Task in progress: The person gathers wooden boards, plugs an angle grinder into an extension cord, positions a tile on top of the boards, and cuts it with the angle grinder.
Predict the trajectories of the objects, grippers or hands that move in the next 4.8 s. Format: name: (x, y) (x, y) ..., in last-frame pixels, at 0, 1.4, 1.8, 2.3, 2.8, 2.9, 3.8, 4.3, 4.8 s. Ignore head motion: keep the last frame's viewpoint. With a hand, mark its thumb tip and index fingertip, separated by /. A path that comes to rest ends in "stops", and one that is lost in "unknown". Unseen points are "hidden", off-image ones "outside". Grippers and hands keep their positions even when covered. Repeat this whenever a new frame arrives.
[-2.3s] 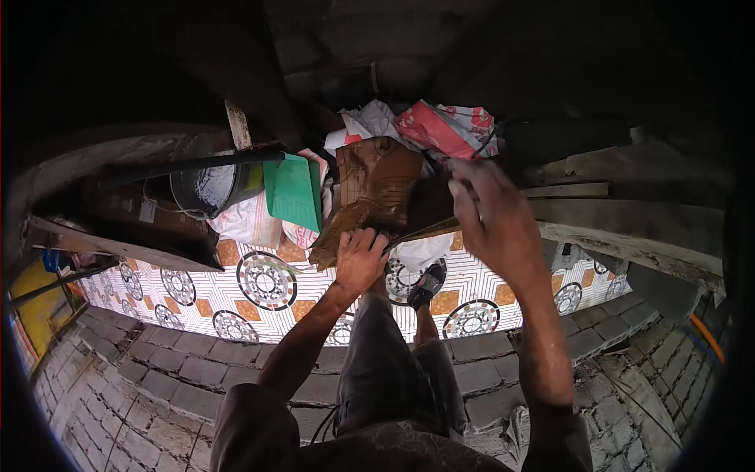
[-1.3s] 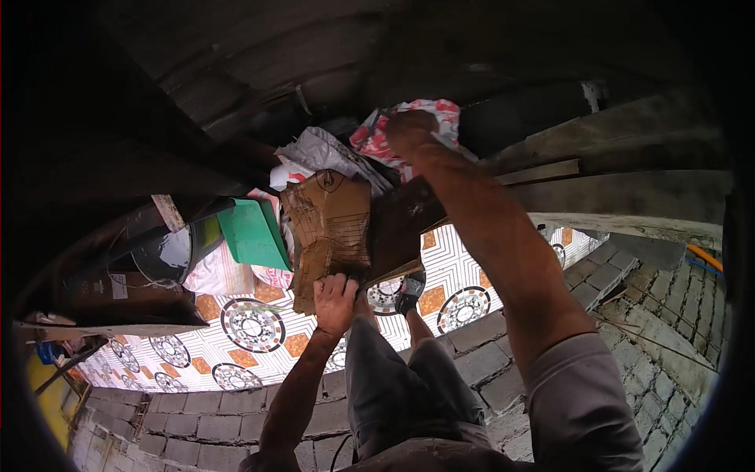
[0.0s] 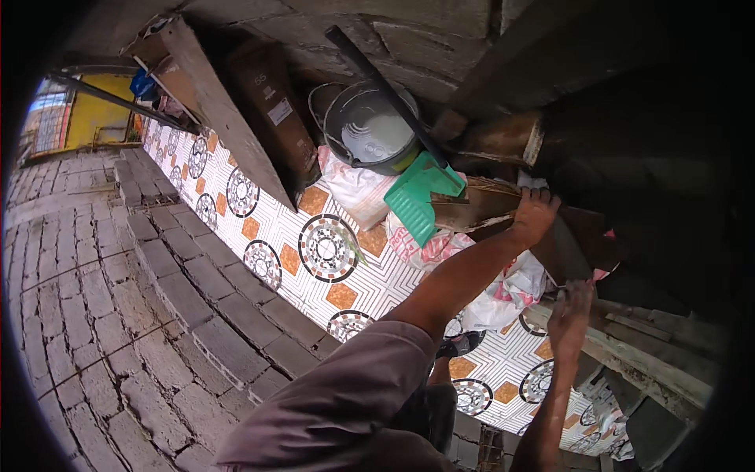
L-shaped wooden board: hidden hidden hidden hidden hidden hidden (312, 70) (308, 76) (322, 90)
large worn plywood sheet: (226, 109) (226, 109) (207, 92) (217, 95) stops
bunch of brown cardboard scraps: (537, 230) (480, 228) stops
left hand: (547, 214)/(553, 199) (275, 323)/(261, 309) (254, 176)/(256, 160) (304, 108)/(299, 99) (287, 84)/(299, 92) (284, 80)/(289, 88) (305, 66)/(308, 67) (319, 79)/(300, 72) (310, 84)/(311, 78)
right hand: (564, 299)/(571, 286) (428, 340)/(433, 338) (300, 280)/(305, 276) (293, 236)/(297, 236) (292, 220)/(297, 221) (290, 217)/(297, 217) (294, 217)/(300, 216) (297, 221)/(303, 219) (301, 230)/(307, 228)

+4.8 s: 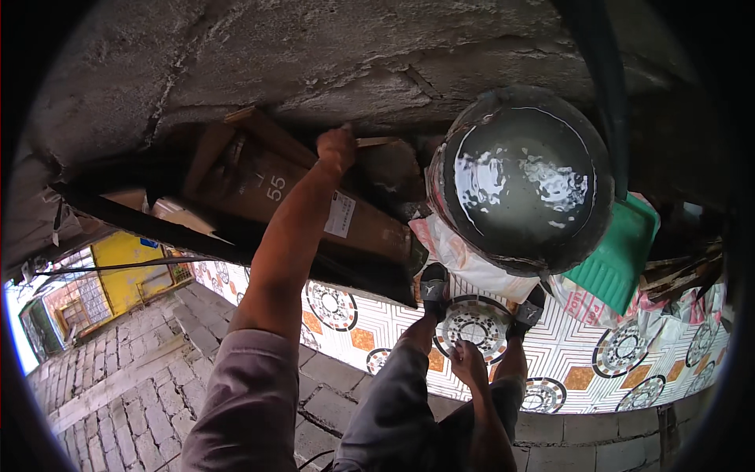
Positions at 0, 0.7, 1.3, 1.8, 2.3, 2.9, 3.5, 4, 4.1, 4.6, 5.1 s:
L-shaped wooden board: (368, 143) (369, 114) (336, 127) (326, 164) (328, 160) (320, 144) (302, 156) (298, 132) (290, 137) (250, 150) (248, 152)
large worn plywood sheet: (218, 245) (218, 245) (218, 245) (218, 245) (218, 245) (218, 245) (218, 245) (128, 260) (128, 268) (140, 295) (153, 309)
left hand: (347, 144)/(341, 135) (326, 122)/(311, 111) (256, 153)/(230, 145) (268, 210)/(255, 208) (280, 206)/(272, 198) (252, 169)/(260, 152) (184, 193)/(188, 184) (94, 252)/(89, 230) (93, 282)/(86, 264) (89, 289)/(83, 265) (93, 266)/(79, 246)
right hand: (451, 352)/(456, 344) (451, 349)/(456, 346) (463, 368)/(466, 362) (393, 282)/(394, 274) (424, 206)/(463, 207) (493, 170)/(513, 164) (417, 137)/(410, 93) (396, 172)/(410, 134) (392, 182)/(407, 147) (342, 171)/(350, 147) (308, 167)/(310, 175)

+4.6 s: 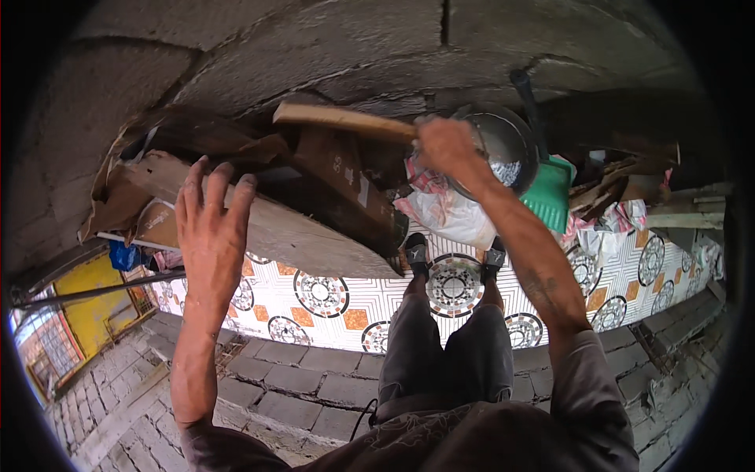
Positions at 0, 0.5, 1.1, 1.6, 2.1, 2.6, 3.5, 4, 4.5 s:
L-shaped wooden board: (360, 127) (351, 130) (457, 212) (561, 340) (591, 388) (587, 395) (675, 351) (699, 338) (708, 322)
large worn plywood sheet: (269, 227) (293, 228) (303, 238) (323, 271) (379, 277) hidden hidden hidden hidden
left hand: (245, 203)/(254, 174) (252, 182)/(255, 155) (268, 142)/(272, 107) (382, 243)/(381, 223) (477, 320)/(465, 322) (608, 276)/(600, 269) (671, 277)/(671, 271) (718, 260)/(717, 257) unknown
right hand: (431, 142)/(433, 131) (395, 142)/(395, 147) (474, 263)/(481, 253) (544, 375)/(547, 376) (568, 411)/(567, 411) (581, 400)/(576, 403) (670, 361)/(666, 367) (695, 346)/(692, 353) (705, 330)/(703, 332)

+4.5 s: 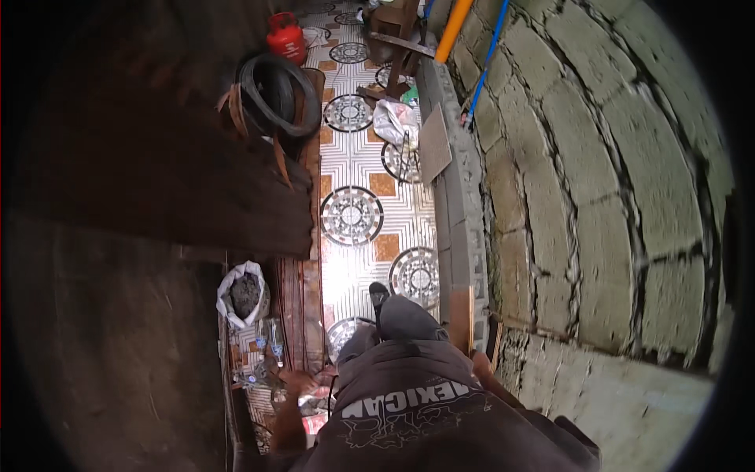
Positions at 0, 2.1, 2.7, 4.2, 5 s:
L-shaped wooden board: (461, 321) outside outside outside outside
left hand: (305, 369)/(302, 366) (292, 43)/(291, 45) (305, 25)/(306, 30) outside outside
right hand: (464, 367)/(469, 365) outside outside outside outside

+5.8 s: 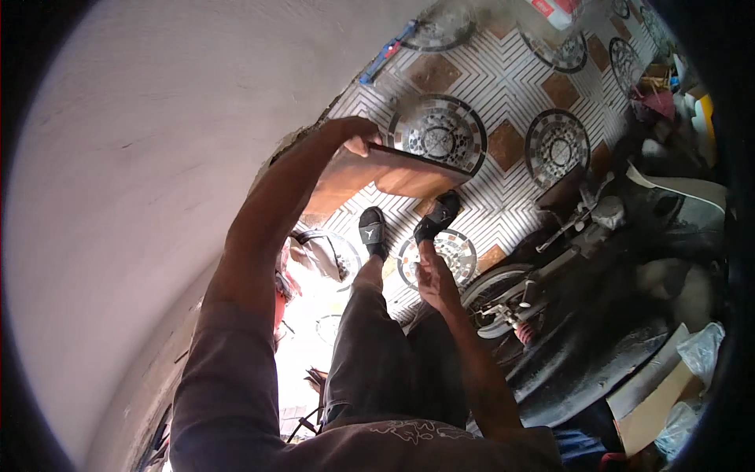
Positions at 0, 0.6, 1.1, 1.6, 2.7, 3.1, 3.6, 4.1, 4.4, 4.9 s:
L-shaped wooden board: (377, 172) (381, 149) (343, 243) stops
left hand: (364, 155)/(378, 148) (329, 134)/(341, 131) (327, 187)/(327, 176) (285, 308)/(287, 304) (625, 176)/(598, 175) (710, 238)/(680, 251) (662, 420)/(639, 412) (622, 427)/(605, 425) (617, 428)/(586, 427) (633, 460)/(601, 461)
right hand: (416, 267)/(423, 258) (393, 256)/(399, 249) (398, 257)/(404, 250) (455, 327)/(456, 326) (644, 179)/(662, 160) (716, 270)/(709, 293) (610, 356)/(628, 326) (602, 444)/(617, 419) (654, 431)/(643, 432) (480, 297)/(466, 276)

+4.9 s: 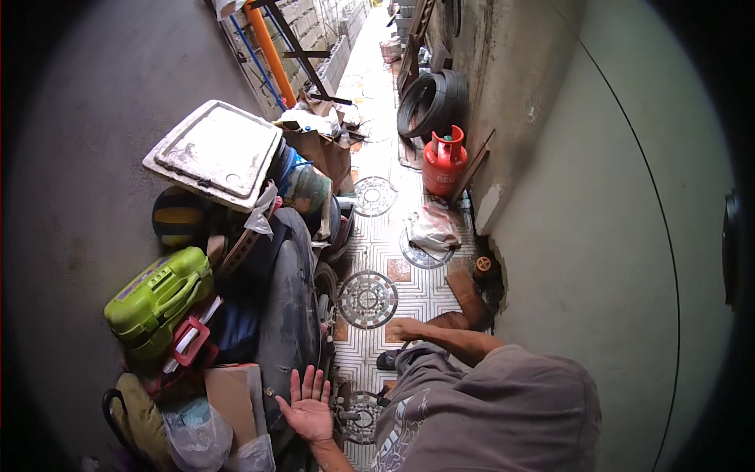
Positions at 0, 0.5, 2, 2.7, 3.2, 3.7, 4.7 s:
left hand: (275, 401)/(293, 374) (299, 408)/(306, 394) outside (478, 411)/(478, 407) outside outside outside
right hand: (390, 337)/(401, 336) (442, 343)/(448, 348) (367, 347)/(373, 346) (343, 375)/(348, 371) (338, 436)/(342, 432) outside outside

